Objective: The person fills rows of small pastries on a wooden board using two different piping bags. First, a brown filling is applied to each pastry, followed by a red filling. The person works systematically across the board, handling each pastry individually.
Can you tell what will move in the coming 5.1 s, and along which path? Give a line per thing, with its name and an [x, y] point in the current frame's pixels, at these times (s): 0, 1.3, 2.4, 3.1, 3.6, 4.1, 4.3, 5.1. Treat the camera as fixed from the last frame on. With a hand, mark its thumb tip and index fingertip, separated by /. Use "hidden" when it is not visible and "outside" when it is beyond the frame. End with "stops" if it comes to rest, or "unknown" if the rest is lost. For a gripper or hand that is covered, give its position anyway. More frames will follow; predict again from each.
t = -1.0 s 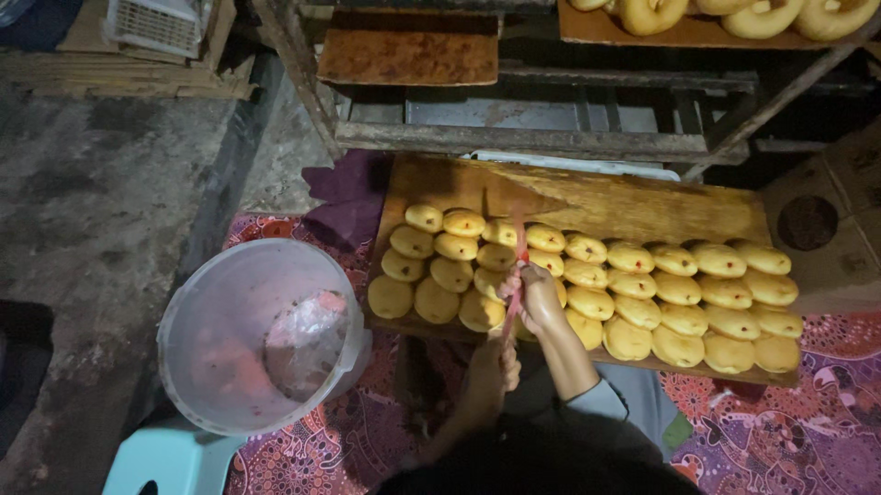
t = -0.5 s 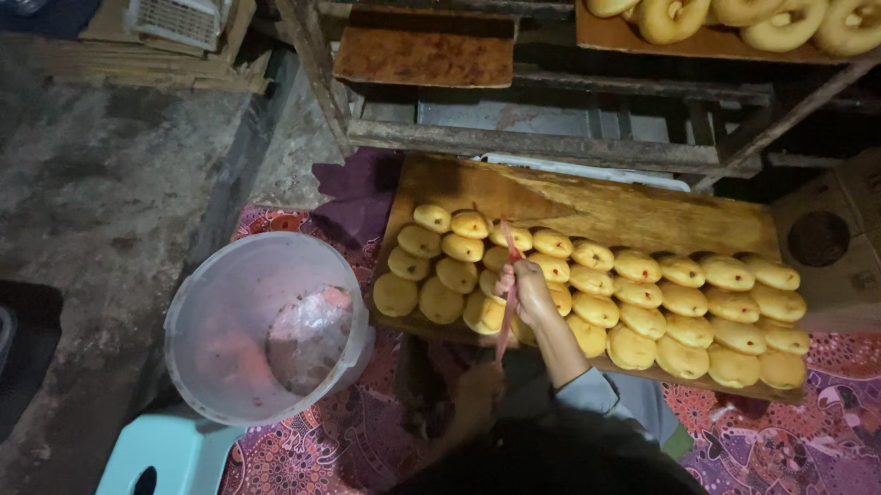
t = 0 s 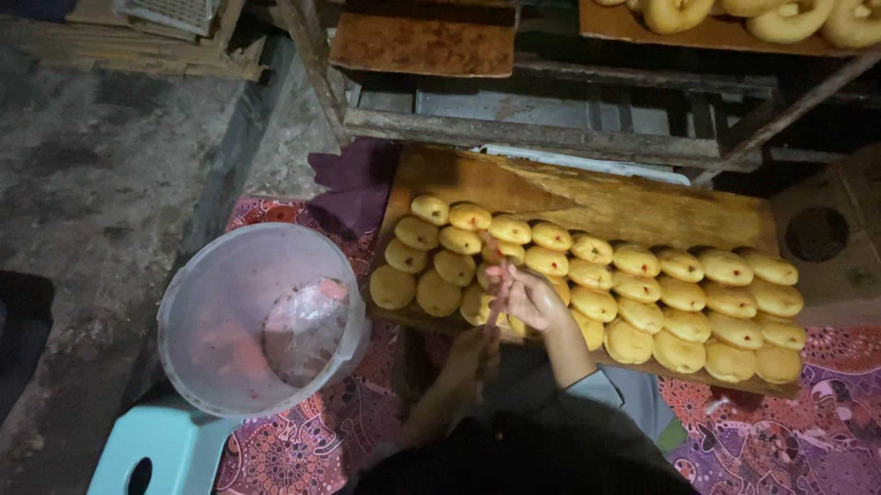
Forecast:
red piping bag: [498, 289] [483, 278] [471, 269] [477, 261] [482, 261] [495, 267] [515, 261] [442, 359]
left hand: [487, 332]/[492, 340] [485, 338]/[490, 347] [476, 305]/[482, 316] [482, 292]/[489, 301] [489, 293]/[496, 301] [502, 310]/[509, 312] [520, 324]/[523, 323] [469, 399]/[453, 389]
right hand: [512, 265]/[492, 267] [484, 249]/[487, 257] [467, 232]/[469, 233] [467, 225]/[467, 230] [469, 220]/[469, 224] [478, 220]/[484, 230] [512, 228]/[505, 240] [631, 303]/[642, 309]

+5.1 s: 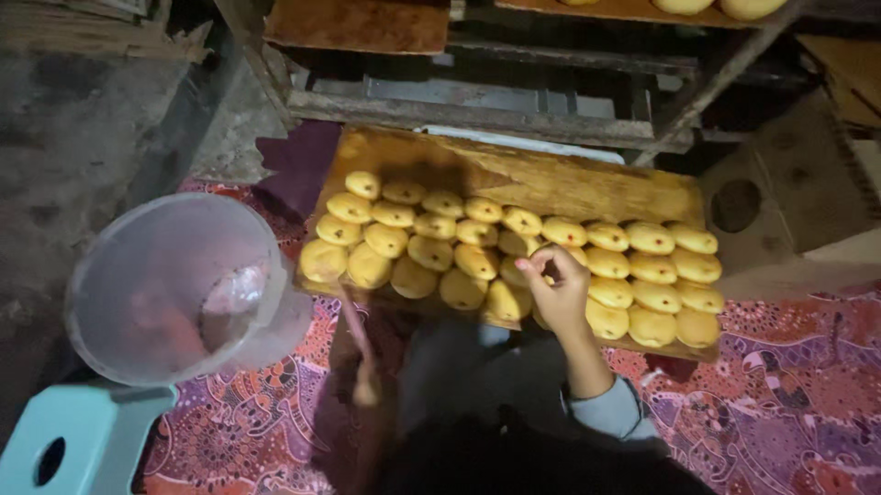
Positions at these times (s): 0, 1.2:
red piping bag: [357, 330] [312, 442]
left hand: [393, 374]/[379, 365] [470, 375]/[445, 352]
right hand: [522, 264]/[533, 270] [605, 344]/[603, 349]

